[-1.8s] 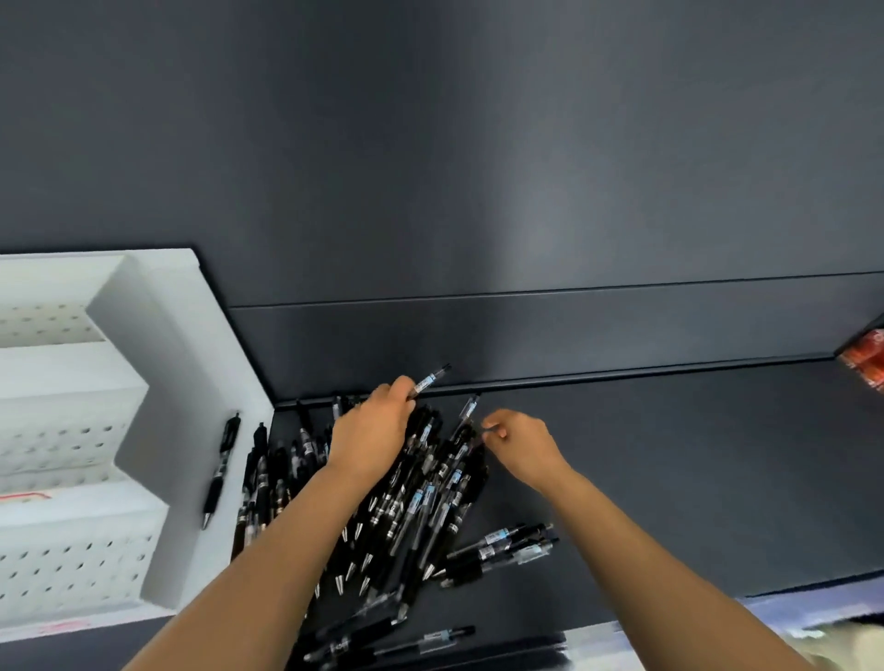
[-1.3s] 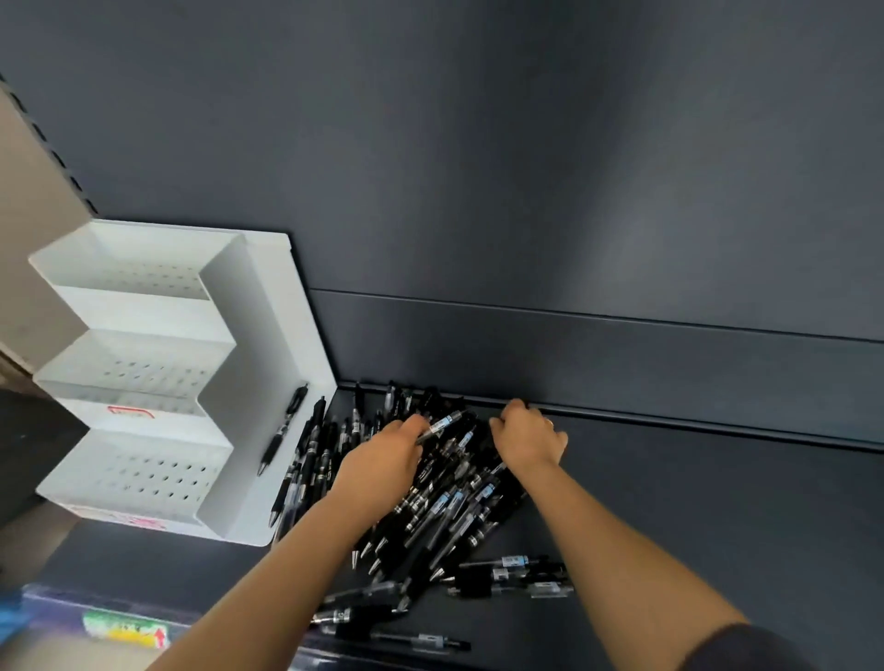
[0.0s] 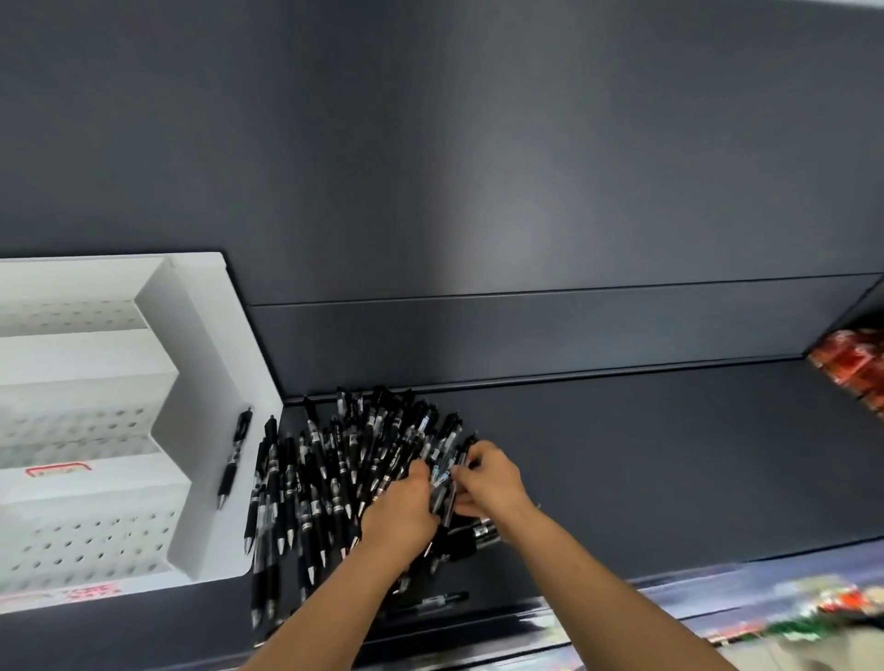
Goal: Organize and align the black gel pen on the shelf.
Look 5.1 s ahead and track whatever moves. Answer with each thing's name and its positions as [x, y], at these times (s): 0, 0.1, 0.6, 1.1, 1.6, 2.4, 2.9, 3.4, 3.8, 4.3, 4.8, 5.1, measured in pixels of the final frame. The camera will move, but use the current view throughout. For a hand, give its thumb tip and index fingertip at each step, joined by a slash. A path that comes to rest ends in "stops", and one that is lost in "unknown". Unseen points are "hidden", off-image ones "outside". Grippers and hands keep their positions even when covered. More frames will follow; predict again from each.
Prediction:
bunch of clear-barrel gel pens: [443, 481] [441, 482] [449, 442] [588, 427] [739, 414] [755, 396] [756, 395] [756, 394] [772, 394] stops
left hand: [432, 509]/[425, 477] [429, 507]/[426, 477] [461, 438]/[477, 436] [595, 422]/[606, 410] [737, 420]/[719, 398] [780, 408]/[753, 387] [778, 403]/[754, 386] [772, 398]/[758, 383] [717, 367]/[711, 355] [540, 393]/[525, 391] [421, 475]/[418, 459] [441, 482]/[438, 462]
right hand: [456, 467]/[463, 465] [453, 466]/[459, 461] [459, 418]/[446, 424] [584, 408]/[572, 410] [736, 396]/[733, 396] [799, 391]/[780, 376] [783, 386]/[773, 376] [781, 387]/[773, 385] [736, 362]/[732, 353] [554, 401]/[554, 400] [483, 487]/[465, 479] [485, 458]/[474, 458]

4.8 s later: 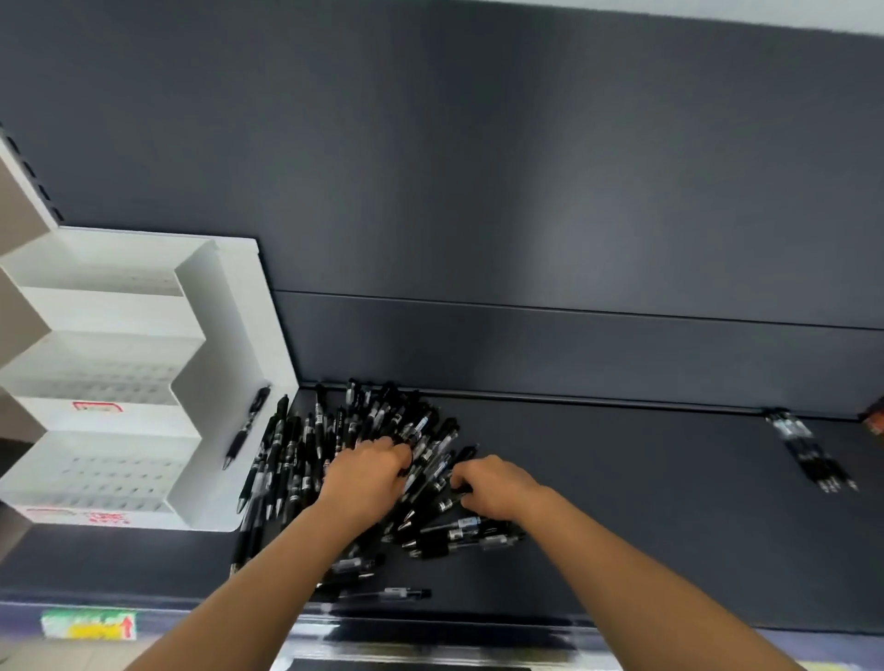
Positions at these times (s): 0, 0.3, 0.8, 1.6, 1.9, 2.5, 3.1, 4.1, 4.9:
black gel pen: [460, 463] [462, 476] [512, 461] [585, 427] [587, 439] [595, 434] [582, 436] stops
black gel pen: hidden hidden [468, 444] [513, 469] [530, 479] [552, 416] [573, 435] stops
left hand: [404, 469]/[405, 454] [425, 481]/[427, 462] [438, 472]/[447, 452] [549, 494]/[524, 477] [528, 483]/[514, 470] [549, 431]/[541, 414] [573, 434]/[568, 428] [452, 519]/[450, 502] [437, 507]/[443, 484]
right hand: [465, 494]/[452, 483] [473, 466]/[464, 465] [509, 454]/[529, 423] [587, 429]/[586, 422] [579, 433]/[580, 424] [592, 433]/[592, 431] [583, 420]/[577, 412] [481, 520]/[467, 497] [467, 517]/[473, 530]

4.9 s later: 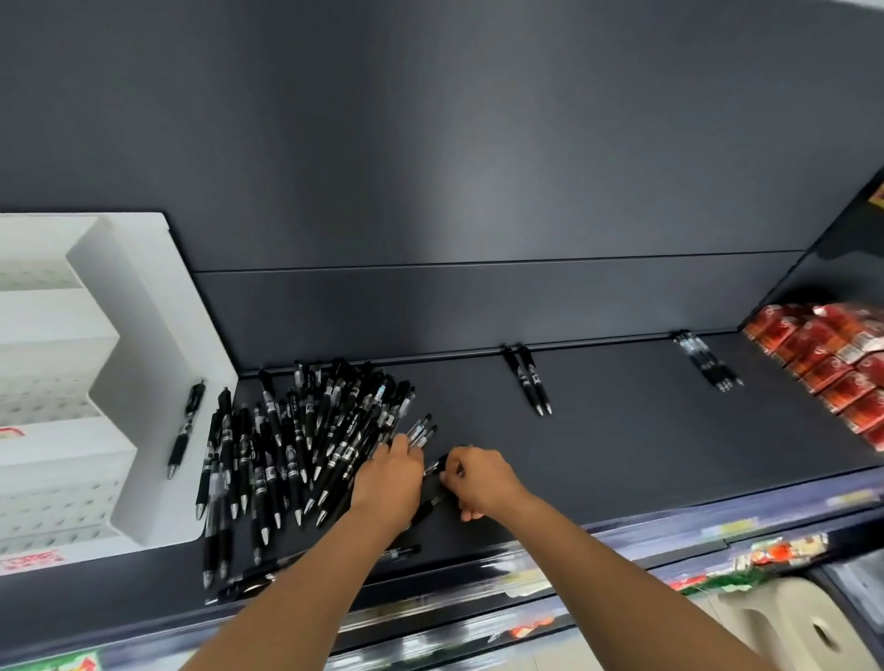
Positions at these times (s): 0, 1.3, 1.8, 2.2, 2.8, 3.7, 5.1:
black gel pen: hidden [393, 429] [443, 405] [523, 390] [551, 387] stops
clear-barrel gel pens with black grips: [437, 470] [420, 442] [480, 417] [576, 363] [585, 357] [672, 348] [695, 362]
left hand: [412, 469]/[413, 446] [376, 448]/[376, 439] [440, 422]/[433, 417] [528, 390]/[521, 375] [563, 384]/[549, 366] [654, 377]/[654, 361] [526, 377]/[520, 373]
right hand: [442, 471]/[450, 482] [399, 464]/[418, 427] [478, 416]/[474, 422] [572, 366]/[572, 380] [596, 375]/[584, 357] [681, 366]/[681, 336] [535, 365]/[531, 363]

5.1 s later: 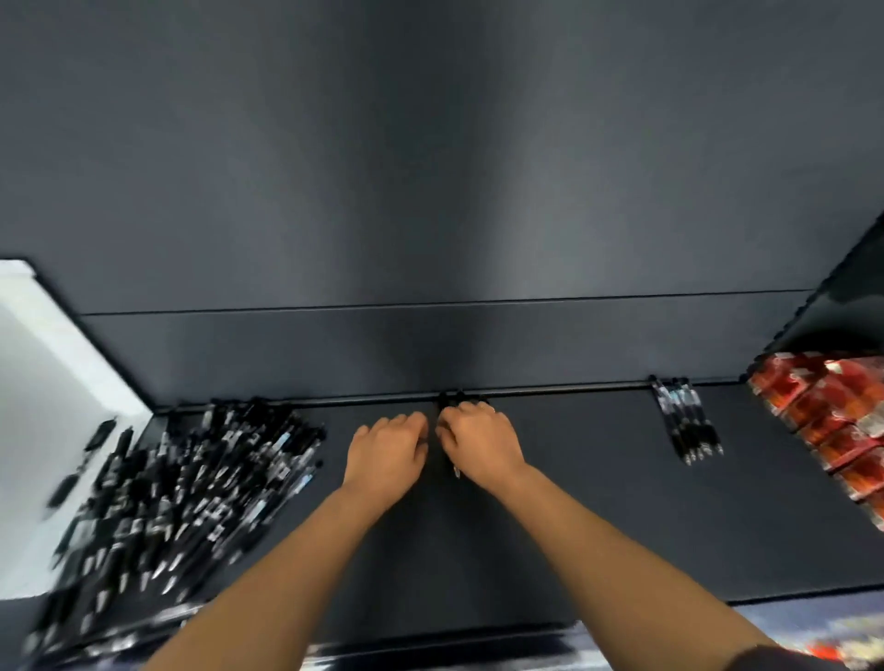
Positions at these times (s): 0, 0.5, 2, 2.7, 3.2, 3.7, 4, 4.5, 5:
black gel pen: hidden hidden [259, 468] [359, 448] [432, 437] [450, 436] [434, 437] stops
clear-barrel gel pens with blue labels: hidden [286, 491] [314, 485] [385, 496] [483, 425] [519, 415] [596, 420] [651, 413] [658, 422]
left hand: [425, 436]/[421, 430] [237, 493]/[247, 470] [242, 483]/[236, 476] [352, 458]/[361, 421] [439, 429]/[428, 396] [472, 408]/[469, 386] [548, 414]/[550, 404] [624, 433]/[626, 422] [662, 436]/[649, 412]
right hand: [438, 422]/[442, 417] [294, 486]/[297, 476] [281, 484]/[316, 458] [372, 488]/[391, 422] [485, 424]/[477, 405] [519, 413]/[513, 394] [603, 419]/[596, 407] [670, 416]/[658, 402] [699, 407]/[693, 402]

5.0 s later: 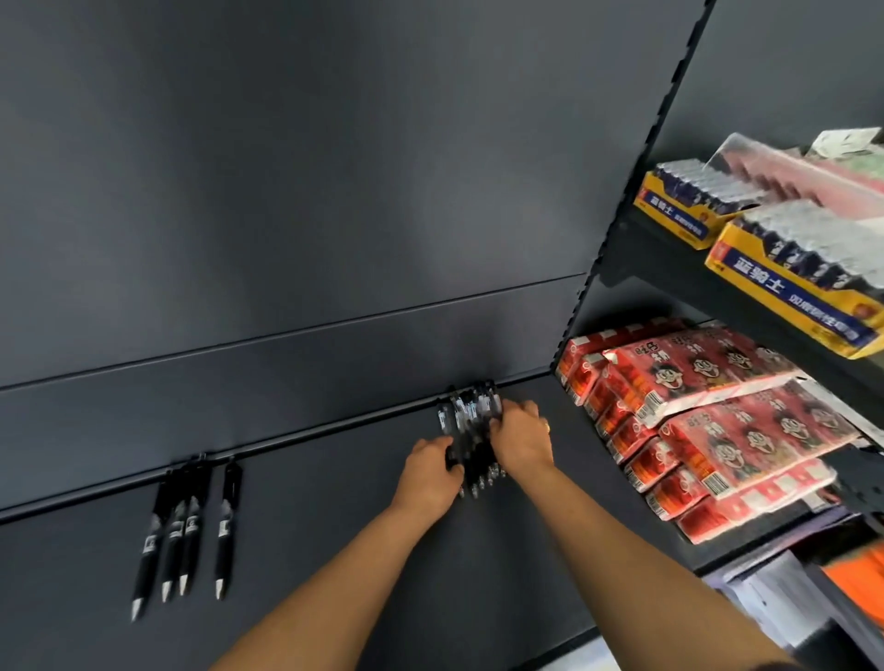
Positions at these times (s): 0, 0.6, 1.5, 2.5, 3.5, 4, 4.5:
black gel pen: outside outside outside outside outside [121, 554] [110, 558]
clear-barrel gel pens with black grips: hidden hidden hidden outside [10, 646] [163, 553] [121, 537]
left hand: [456, 463]/[449, 433] [421, 463]/[425, 448] outside outside outside [111, 568]/[124, 532] [50, 586]/[67, 556]
right hand: [498, 418]/[499, 409] [474, 423]/[467, 402] outside outside outside/[12, 614] [146, 548]/[169, 504] [104, 543]/[118, 498]

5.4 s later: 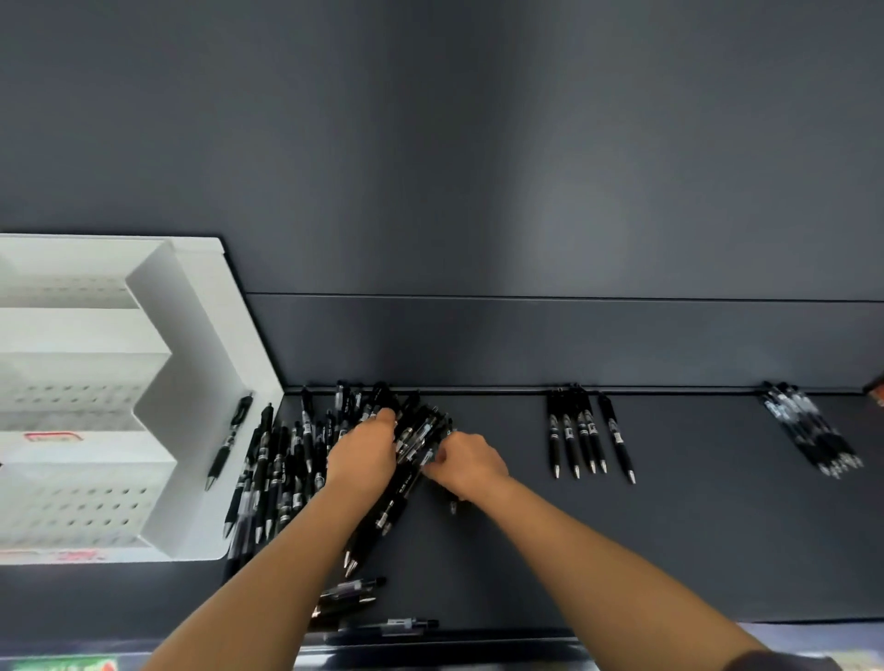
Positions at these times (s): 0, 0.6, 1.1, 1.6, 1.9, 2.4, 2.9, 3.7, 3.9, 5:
clear-barrel gel pens with black grips: [453, 470] [439, 443] [427, 414] [424, 417] [507, 414] [679, 397] [706, 398] [807, 410] [814, 407] [845, 437]
black gel pen: hidden hidden [357, 439] [379, 423] [461, 399] [601, 438] [604, 429] [612, 433] [612, 433] hidden
left hand: [381, 439]/[387, 417] [381, 447]/[393, 419] [371, 458]/[367, 439] [379, 406]/[386, 392] [456, 409]/[461, 367] [597, 429]/[602, 412] [609, 427]/[608, 400] [729, 440]/[730, 422] [740, 444]/[740, 426] [586, 415]/[574, 413]
right hand: [428, 465]/[436, 471] [434, 448]/[433, 451] [401, 429]/[421, 425] [429, 406]/[429, 408] [498, 406]/[507, 373] [661, 422]/[646, 411] [681, 418]/[663, 408] [790, 462]/[768, 427] [799, 462]/[774, 427] [611, 409]/[611, 402]

